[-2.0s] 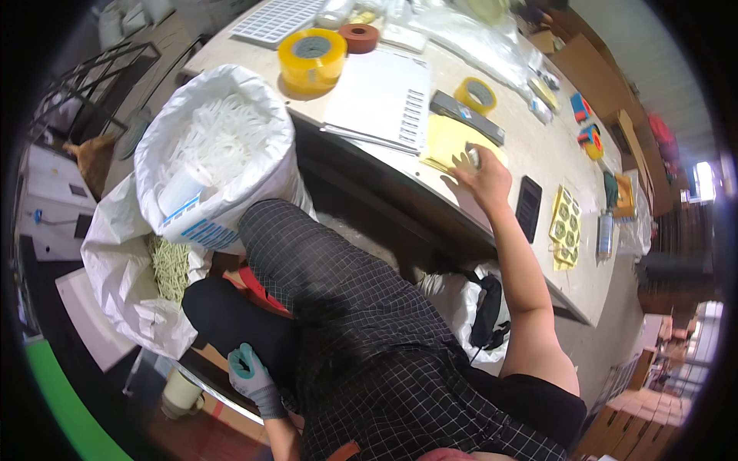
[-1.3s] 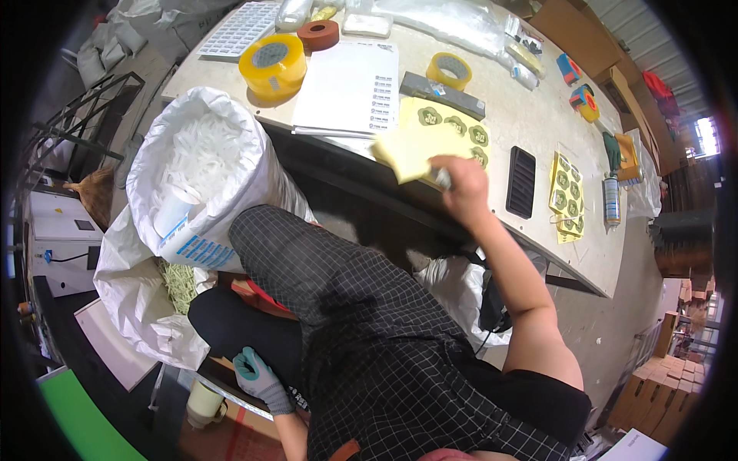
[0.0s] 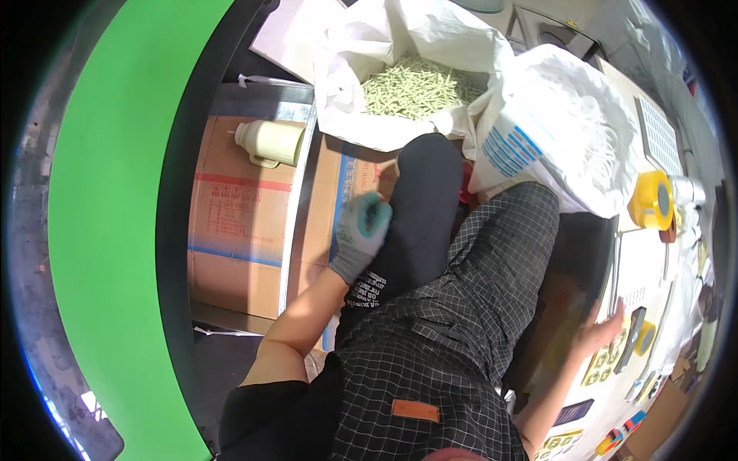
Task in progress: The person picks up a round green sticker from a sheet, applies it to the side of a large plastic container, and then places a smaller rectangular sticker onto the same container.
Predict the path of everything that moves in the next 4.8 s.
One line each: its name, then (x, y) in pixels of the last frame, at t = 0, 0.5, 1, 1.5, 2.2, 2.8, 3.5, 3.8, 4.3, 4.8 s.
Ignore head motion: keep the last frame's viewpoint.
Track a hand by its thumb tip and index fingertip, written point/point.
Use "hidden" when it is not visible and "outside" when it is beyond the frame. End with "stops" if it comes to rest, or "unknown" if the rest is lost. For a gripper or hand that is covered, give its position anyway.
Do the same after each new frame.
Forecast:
pale green plastic jug with handle: (272, 142) (273, 142) (279, 127) (489, 262) (470, 252) (446, 89) (508, 275) (514, 267) (519, 260) (508, 238)
translucent white sealing ring: hidden hidden hidden hidden hidden hidden hidden hidden (588, 159) (489, 237)
small pale green plastic stick: hidden hidden hidden (471, 252) (443, 283) hidden hidden hidden hidden hidden
left hand: (386, 208)/(377, 199) (295, 135)/(272, 170) (286, 150)/(280, 147) (442, 288)/(443, 196) (456, 288)/(453, 265) (454, 137)/(408, 48) (491, 309)/(506, 241) (484, 305)/(513, 253) (496, 288)/(510, 222) (483, 268)/(487, 237)
right hand: (598, 303)/(621, 300) (516, 278)/(545, 257) (499, 262)/(533, 235) (495, 292)/(532, 228) (433, 293)/(475, 226) (428, 127)/(459, 68) (510, 244)/(510, 251) (596, 158)/(601, 160) (585, 156)/(590, 163) (487, 281)/(506, 244)

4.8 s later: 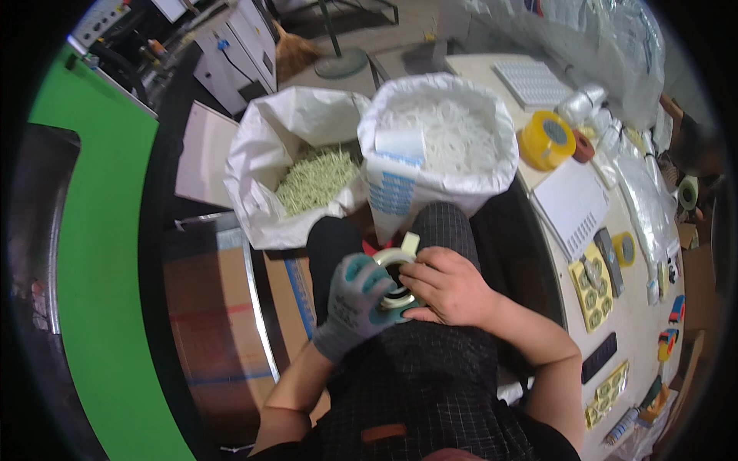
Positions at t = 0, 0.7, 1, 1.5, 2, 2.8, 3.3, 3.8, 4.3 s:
pale green plastic jug with handle: (394, 274) (404, 275) (400, 287) (424, 305) (410, 319) (402, 280) (389, 286) (408, 287) (399, 286)
small blue and white label: hidden hidden hidden hidden (366, 206) (321, 232) (342, 269) hidden hidden
left hand: (406, 305)/(394, 280) (397, 301)/(393, 282) (387, 282)/(383, 263) (436, 335)/(440, 306) (378, 209)/(372, 197) (319, 240)/(316, 235) (335, 275)/(334, 274) (340, 293)/(336, 277) (414, 317)/(413, 287)
right hand: (409, 312)/(406, 278) (405, 326)/(418, 306) (407, 326)/(418, 305) (470, 348)/(490, 311) (459, 357)/(463, 302) (433, 346)/(461, 286) (421, 345)/(439, 297) (448, 321)/(463, 247) (451, 251)/(456, 229)

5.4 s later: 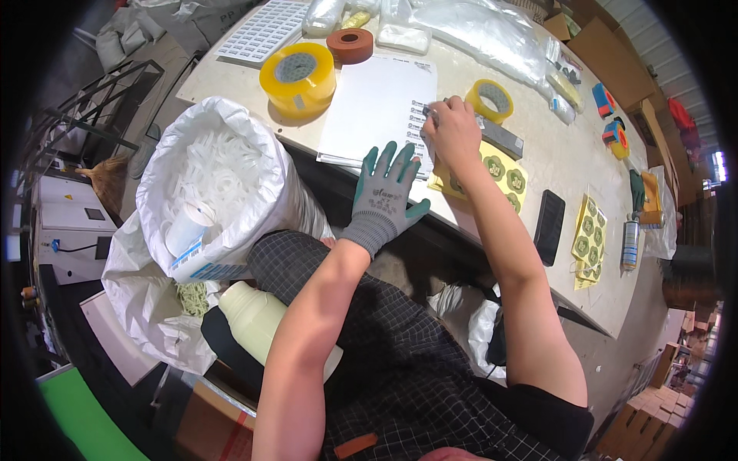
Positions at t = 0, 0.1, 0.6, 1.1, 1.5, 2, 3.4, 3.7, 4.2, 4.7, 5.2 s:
pale green plastic jug with handle: (265, 325) (265, 325) (265, 325) (274, 338) (281, 335) (288, 331) (262, 328) (262, 328) (262, 328) (262, 328) (257, 357)
small blade with white wrapped handle: (431, 115) (429, 114) (349, 170) (267, 340) (269, 337) hidden (493, 166) (481, 169) (489, 201) (317, 302) (248, 351)
round green sticker: (464, 177) (464, 177) (464, 177) (464, 177) (464, 177) (464, 177) (464, 177) (464, 179) (457, 212) (313, 322) (260, 367)
rectangular black-text logo sticker: (419, 111) (419, 111) (356, 151) (274, 332) (279, 330) (287, 324) hidden hidden hidden hidden hidden
right hand: (431, 121)/(433, 113) (431, 120)/(431, 110) (386, 173)/(368, 160) (307, 332)/(275, 332) (311, 334)/(278, 332) (311, 320)/(283, 318) (487, 162)/(495, 163) (477, 167)/(489, 168) (470, 201)/(492, 196) (332, 288)/(351, 269) (271, 343)/(278, 318)

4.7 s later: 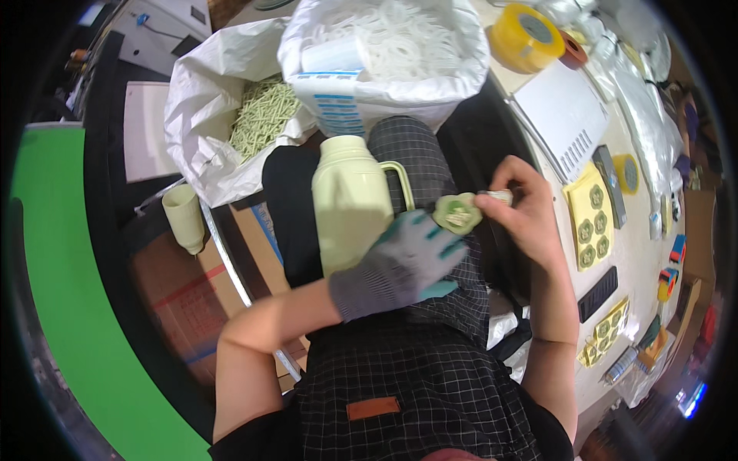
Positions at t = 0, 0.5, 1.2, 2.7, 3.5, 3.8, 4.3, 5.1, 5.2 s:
pale green plastic jug with handle: (352, 205) (349, 215) (356, 214) (646, 106) stops
small blade with white wrapped handle: (497, 198) (373, 198) (372, 196) (584, 160) (582, 160) (583, 160) (586, 170) stops
round green sticker: (458, 214) (350, 227) (347, 226) hidden (660, 105) stops
left hand: (447, 283)/(459, 244) (387, 292)/(332, 248) (361, 274)/(346, 243) (354, 191)/(355, 183) (356, 173)/(368, 168) (359, 173)/(370, 168) (367, 178)/(378, 175) stops
right hand: (475, 200)/(500, 198) (357, 212)/(383, 193) (364, 214)/(381, 181) (580, 163)/(588, 165) (581, 165)/(588, 165) (582, 168)/(589, 168) stops

